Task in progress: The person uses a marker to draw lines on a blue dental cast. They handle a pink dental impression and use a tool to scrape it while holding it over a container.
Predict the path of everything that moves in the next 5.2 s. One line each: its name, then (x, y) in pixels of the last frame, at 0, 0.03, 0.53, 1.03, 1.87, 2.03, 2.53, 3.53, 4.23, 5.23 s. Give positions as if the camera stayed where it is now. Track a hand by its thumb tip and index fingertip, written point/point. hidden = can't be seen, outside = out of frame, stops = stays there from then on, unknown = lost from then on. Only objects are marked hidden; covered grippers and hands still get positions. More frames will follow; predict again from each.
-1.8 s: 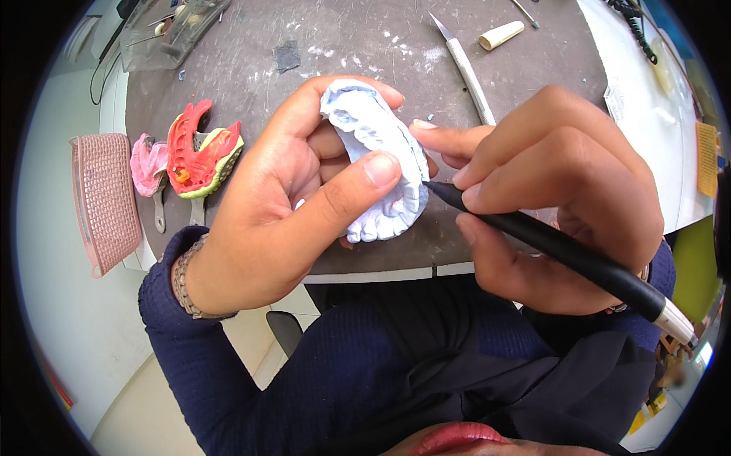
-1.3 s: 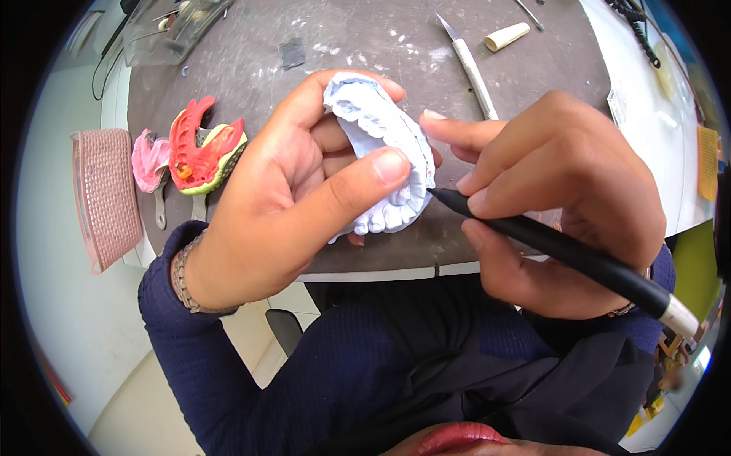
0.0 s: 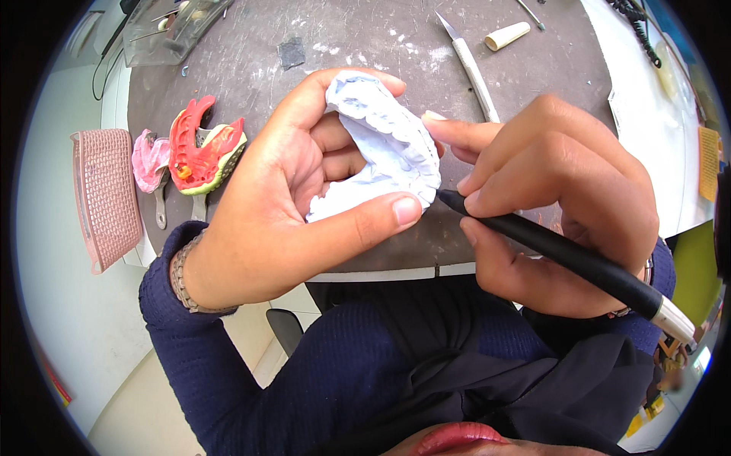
light blue dental cast: (391, 153) (391, 153) (395, 143) (398, 144) (399, 145) (399, 145) (398, 141) (400, 140) (394, 141) (394, 142)
black marker pen: (571, 254) (571, 256) (576, 233) (589, 203) (590, 204) (586, 204) (579, 204) (586, 191) (569, 217) (546, 248)
left hand: (418, 210)/(385, 78) (418, 210)/(385, 78) (404, 199)/(375, 69) (411, 203)/(376, 69) unknown
right hand: (482, 212)/(483, 201) (481, 213)/(483, 202) (479, 216)/(492, 201) (488, 183)/(498, 170) (481, 175)/(488, 161) (489, 180)/(486, 163) (493, 189)/(497, 171) (487, 172)/(495, 157) (474, 200)/(486, 182) (471, 236)/(470, 218)

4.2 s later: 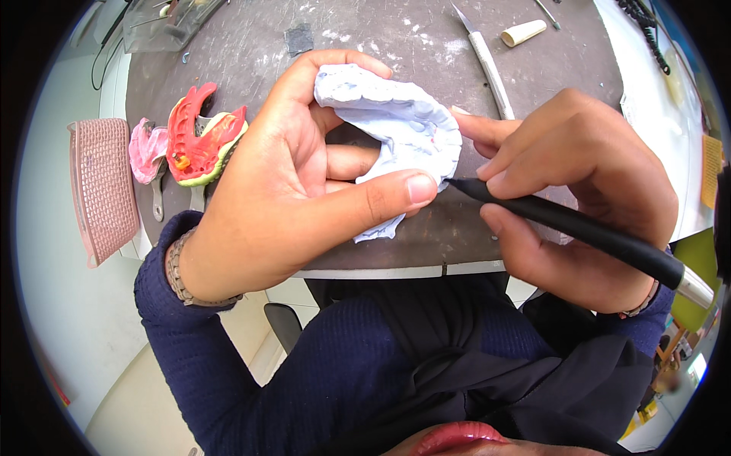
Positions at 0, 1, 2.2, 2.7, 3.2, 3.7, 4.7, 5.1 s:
black marker pen: (587, 228) (559, 256) (571, 244) (581, 232) (575, 245) (557, 264) (558, 250) (560, 247)
left hand: (424, 184)/(381, 65) (424, 183)/(386, 60) (425, 177)/(384, 58) (425, 174)/(384, 56) (426, 171)/(387, 57) (424, 171)/(387, 57) (423, 172)/(383, 56) (421, 165)/(377, 48)
right hand: (490, 204)/(507, 187) (482, 240)/(485, 223) (503, 215)/(502, 202) (492, 202)/(508, 185) (498, 204)/(507, 191) (482, 247)/(485, 231) (487, 229)/(490, 217) (490, 223)/(494, 209)

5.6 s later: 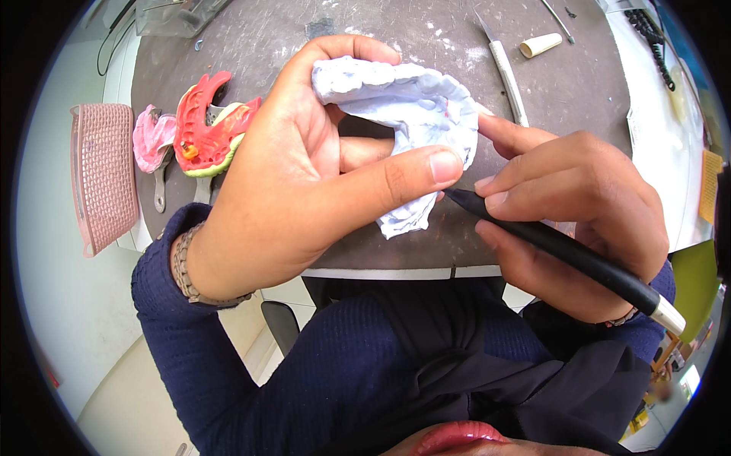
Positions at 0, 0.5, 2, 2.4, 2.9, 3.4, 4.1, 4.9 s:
light blue dental cast: (420, 123) (418, 128) (393, 72) (383, 60) (398, 70) (397, 72) (379, 74) (379, 74)
black marker pen: (571, 251) (714, 186) hidden hidden outside (524, 9) hidden (669, 194)
cream marker cap: (540, 46) (540, 46) (540, 46) (540, 46) hidden hidden (565, 61) (637, 23)
left hand: (438, 164)/(395, 45) (432, 187)/(396, 52) (395, 121)/outside (395, 116)/outside (400, 122)/outside (402, 127)/outside (531, 98)/(533, 49) unknown
right hand: (499, 216)/(507, 202) (663, 150)/(673, 117) unknown

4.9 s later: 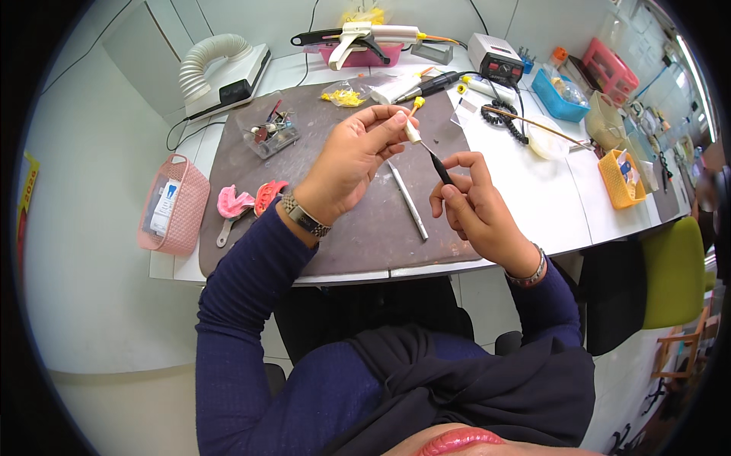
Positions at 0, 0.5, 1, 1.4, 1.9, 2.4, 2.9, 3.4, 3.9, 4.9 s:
black marker pen: (443, 173) (424, 190) (471, 188) (500, 187) (529, 186) (562, 172) stops
cream marker cap: (411, 131) (405, 165) (457, 164) (487, 165) (515, 166) (528, 159) (539, 153) stops
pink dental impression in metal tray: (233, 204) (233, 204) (233, 204) (233, 204) (233, 204) (241, 197) (260, 199) (371, 183) (385, 177) (366, 184)
silver craft knife: (408, 198) (408, 198) (408, 198) (408, 198) (408, 198) (408, 198) (436, 224) (406, 136) (422, 150) (395, 187)
left hand: (400, 115)/(409, 113) (391, 153)/(398, 147) (401, 260)/(402, 240) (396, 273)/(395, 251) (254, 208)/(229, 180) (252, 204)/(220, 182) (288, 224)/(249, 170) (390, 208)/(371, 158) (398, 195)/(391, 156) (383, 211)/(381, 154)
right hand: (447, 192)/(445, 171) (426, 206)/(426, 191) (409, 291)/(401, 262) (399, 300)/(392, 278) (523, 197)/(527, 186) (514, 169)/(517, 155) (424, 186)/(409, 172) (419, 176)/(406, 170) (412, 192)/(413, 177) (395, 210)/(402, 203)

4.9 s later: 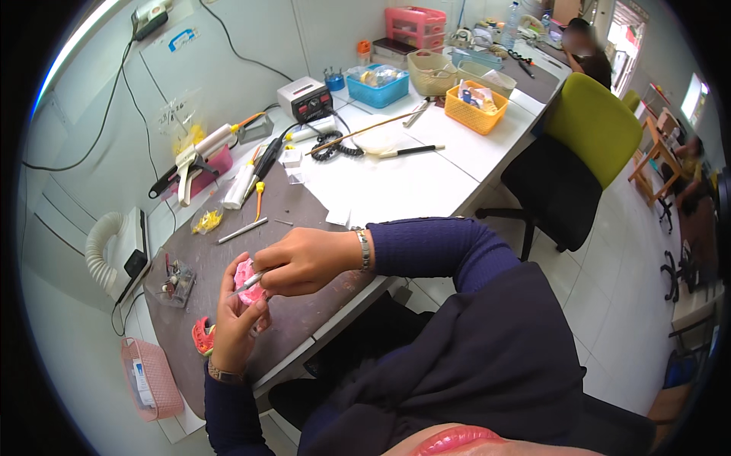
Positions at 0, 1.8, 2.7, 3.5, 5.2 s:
pink dental impression in metal tray: (248, 285) (247, 300) (292, 309) (290, 302) (324, 381)
silver craft knife: (251, 282) (245, 217) (271, 265) (299, 272) (327, 367)
left hand: (266, 299)/(247, 254) (274, 321)/(229, 267) (306, 330)/(284, 282) (292, 324)/(286, 294) (323, 390)/(314, 367)
right hand: (276, 291)/(277, 284) (263, 244)/(267, 235) (290, 287)/(276, 280) (301, 290)/(281, 283) (334, 369)/(320, 363)

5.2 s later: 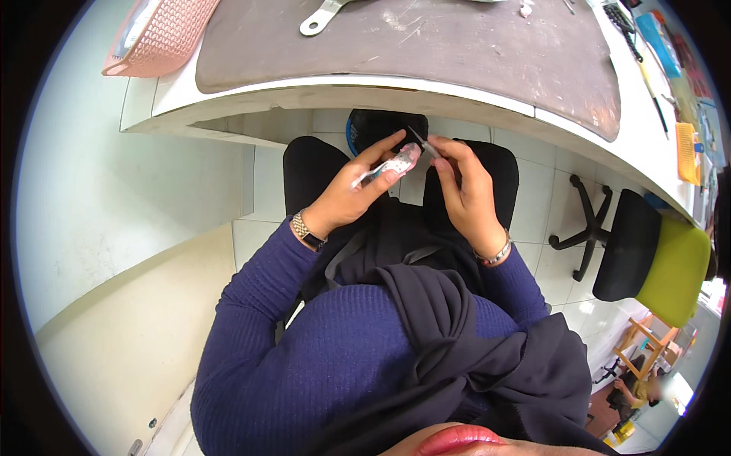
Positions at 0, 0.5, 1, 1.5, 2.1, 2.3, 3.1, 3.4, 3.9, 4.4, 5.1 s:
pink dental impression in metal tray: (400, 162) (396, 154) (387, 157) (382, 156) (381, 156) (381, 155) (378, 150) (374, 147) (380, 149) stops
silver craft knife: (432, 150) (424, 166) (406, 165) (402, 162) (399, 162) (397, 160) (407, 164) (401, 163) (416, 143) (393, 132) (403, 130)
left hand: (399, 173)/(401, 136) (414, 179)/(400, 130) (400, 176)/(380, 131) (398, 176)/(374, 129) (397, 175)/(374, 129) (398, 174)/(373, 128) (396, 166)/(373, 128) (392, 161)/(369, 128) (396, 165)/(375, 126) (390, 169)/(383, 130) (398, 168)/(384, 128)
right hand: (438, 161)/(434, 139) (444, 179)/(428, 161) (429, 188)/(410, 163) (424, 185)/(407, 162) (423, 185)/(405, 161) (418, 180)/(404, 159) (411, 170)/(397, 141) (407, 168)/(392, 140) (404, 148)/(407, 138) (395, 140)/(398, 143) (401, 136)/(400, 143)

